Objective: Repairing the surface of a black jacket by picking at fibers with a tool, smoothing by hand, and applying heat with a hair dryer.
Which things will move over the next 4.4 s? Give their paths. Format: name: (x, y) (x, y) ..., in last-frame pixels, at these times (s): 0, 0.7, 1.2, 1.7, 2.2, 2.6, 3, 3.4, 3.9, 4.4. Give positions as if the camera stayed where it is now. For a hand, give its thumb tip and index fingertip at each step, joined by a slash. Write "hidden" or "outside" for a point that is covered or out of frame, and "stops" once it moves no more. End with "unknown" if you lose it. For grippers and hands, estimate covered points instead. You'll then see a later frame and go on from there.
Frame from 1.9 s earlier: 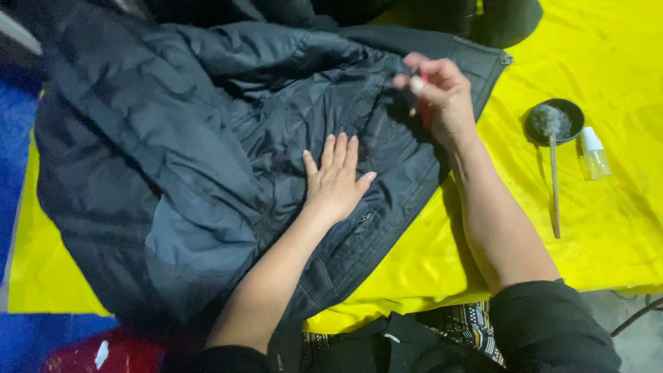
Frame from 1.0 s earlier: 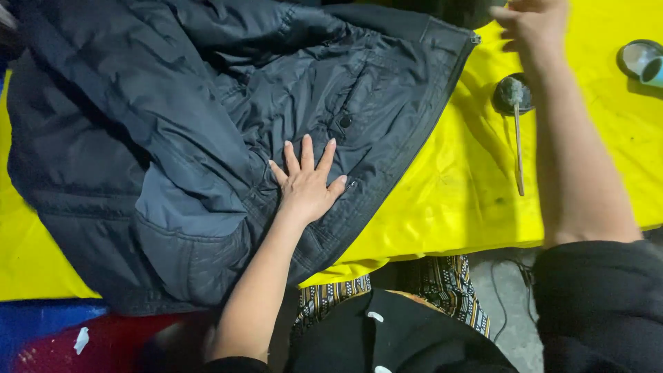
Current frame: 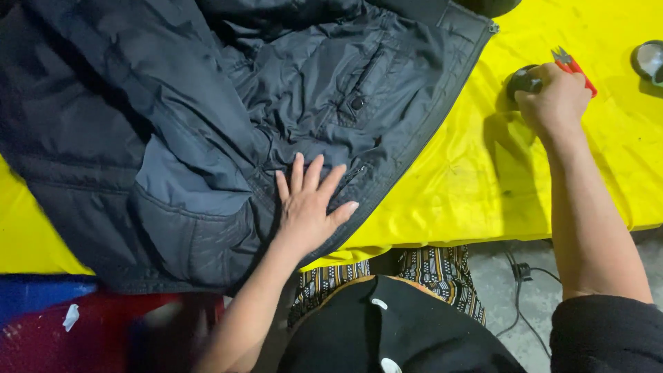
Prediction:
wooden stick with gray wad tip: (535, 88) (438, 149) (450, 128) (430, 104) (453, 154) (465, 165) (476, 167) (485, 157) (476, 149) (469, 132)
left hand: (354, 206)/(342, 167) (350, 211)/(354, 177) (350, 210)/(353, 175) (361, 208)/(350, 170) (368, 200)/(342, 167) (354, 195)/(343, 166) (353, 199)/(344, 165) (355, 200)/(361, 171) (373, 202)/(357, 168) (371, 204)/(355, 176)
right hand: (527, 97)/(534, 76) (385, 143)/(384, 137) (406, 110)/(405, 97) (414, 104)/(411, 83) (409, 145)/(407, 120) (415, 160)/(410, 139) (430, 154)/(422, 138) (432, 143)/(429, 130) (427, 138)/(426, 119) (434, 122)/(417, 94)

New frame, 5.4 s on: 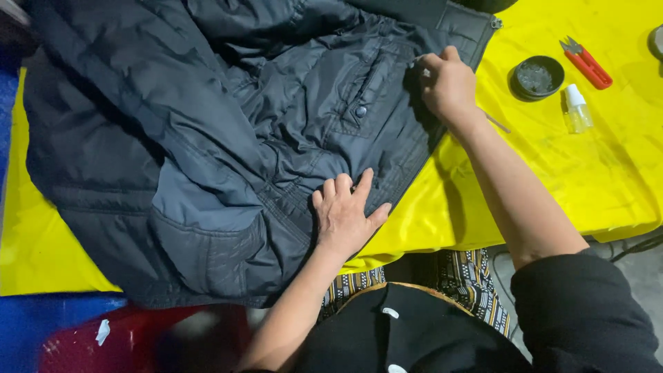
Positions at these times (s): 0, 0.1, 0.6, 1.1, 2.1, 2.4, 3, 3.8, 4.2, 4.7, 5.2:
wooden stick with gray wad tip: (466, 102) (459, 104) (451, 107) (422, 106) (403, 108) (411, 103) (436, 79) (452, 119) (435, 124) (441, 100) (445, 116)
left hand: (392, 206)/(368, 173) (391, 208)/(371, 172) (370, 167)/(358, 139) (376, 168)/(366, 137) (373, 166)/(361, 143) (374, 166)/(360, 139) (375, 165)/(362, 137) (368, 162)/(361, 141) stops
right hand: (425, 81)/(423, 67) (422, 86)/(418, 70) (414, 95)/(404, 71) (383, 94)/(374, 80) (350, 121)/(336, 115) (358, 103)/(346, 94) (393, 60)/(385, 50) (394, 121)/(394, 115) (375, 130)/(372, 120) (402, 85)/(393, 71) (401, 101)/(401, 94)

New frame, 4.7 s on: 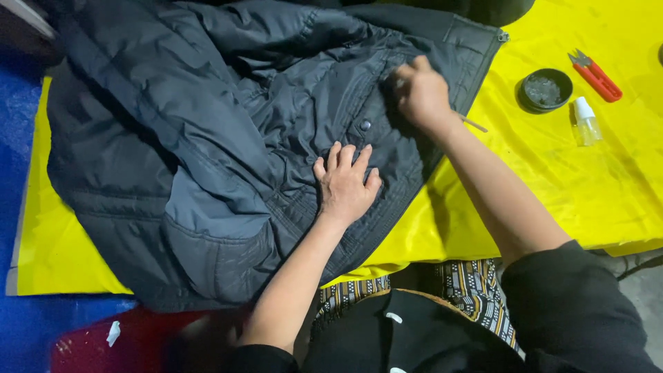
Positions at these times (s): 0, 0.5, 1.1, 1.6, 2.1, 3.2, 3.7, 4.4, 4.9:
wooden stick with gray wad tip: (445, 108) (449, 124) (453, 160) (453, 181) (457, 189) (498, 155) (481, 144) (484, 114) (455, 114)
left hand: (375, 172)/(367, 148) (372, 171)/(366, 148) (370, 171)/(365, 148) (364, 173)/(364, 146) (360, 175)/(363, 145) (359, 176)/(363, 145) (381, 174)/(364, 149) stops
right hand: (407, 94)/(398, 80) (406, 109)/(406, 102) (401, 164)/(401, 157) (400, 182)/(390, 173) (405, 192)/(395, 183) (446, 143)/(439, 131) (445, 132)/(434, 115) (448, 90)/(446, 73) (417, 97)/(414, 79)

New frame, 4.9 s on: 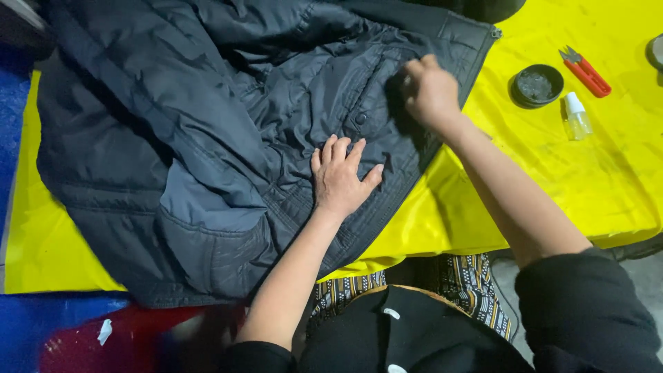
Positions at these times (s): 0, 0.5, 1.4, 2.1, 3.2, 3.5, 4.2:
wooden stick with gray wad tip: (451, 109) (423, 110) (430, 118) (437, 122) (426, 128) (458, 127) (442, 88)
left hand: (379, 169)/(362, 143) (379, 170)/(361, 144) (378, 168)/(361, 142) (379, 166)/(361, 143) (369, 169)/(364, 143) (383, 110)/(365, 99) (373, 109)/(357, 110)
right hand: (413, 92)/(410, 74) (382, 102)/(373, 85) (388, 111)/(375, 98) (414, 111)/(417, 96) (404, 106)/(405, 93) (434, 83)/(438, 72) (391, 87)/(390, 76)

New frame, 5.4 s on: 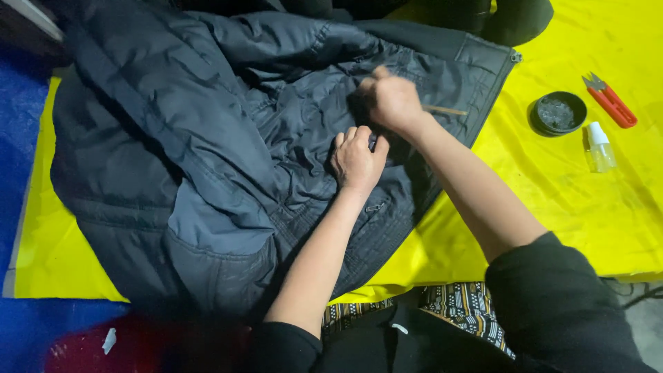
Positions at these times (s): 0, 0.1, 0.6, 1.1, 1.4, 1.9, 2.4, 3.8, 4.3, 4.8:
wooden stick with gray wad tip: (420, 107) (429, 105) (475, 139) (489, 141) (478, 163) (503, 137) (515, 154) (487, 143) (506, 183) (536, 165)
left hand: (383, 139)/(370, 140) (386, 138)/(371, 139) (381, 135)/(369, 126) (423, 183)/(413, 145) (423, 209)/(404, 164) (418, 200)/(400, 163) (407, 202)/(398, 163) (402, 209)/(393, 180) (384, 224)/(376, 191) (375, 220)/(371, 209)
right hand: (375, 104)/(369, 96) (387, 88)/(381, 78) (420, 126)/(427, 116) (470, 121)/(468, 108) (445, 144)/(441, 130) (469, 122)/(474, 101) (467, 137)/(463, 121) (459, 95)/(466, 85) (452, 161)/(450, 150) (502, 133)/(493, 115)

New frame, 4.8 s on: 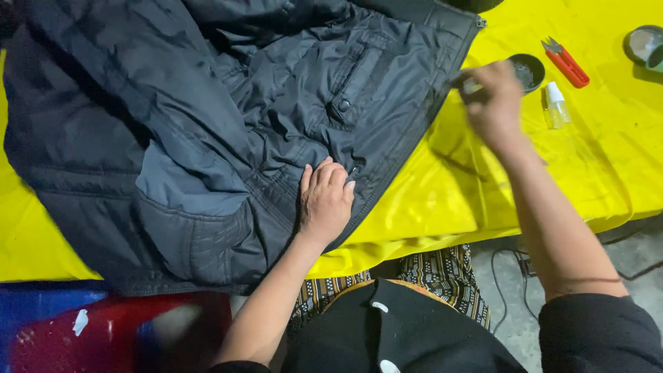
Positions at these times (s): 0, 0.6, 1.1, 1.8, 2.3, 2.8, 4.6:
wooden stick with gray wad tip: (502, 122) (555, 112) stops
left hand: (351, 185)/(346, 174) (360, 216)/(340, 179) (348, 204)/(340, 192) (326, 195)/(322, 194) (373, 200)/(379, 161) (326, 169)/(357, 150) (362, 190)/(383, 187)
right hand: (471, 96)/(462, 77) (504, 75)/(502, 76) (392, 100)/(396, 64) (396, 173)/(385, 125) (383, 129)/(366, 115) (378, 158)/(363, 140) unknown

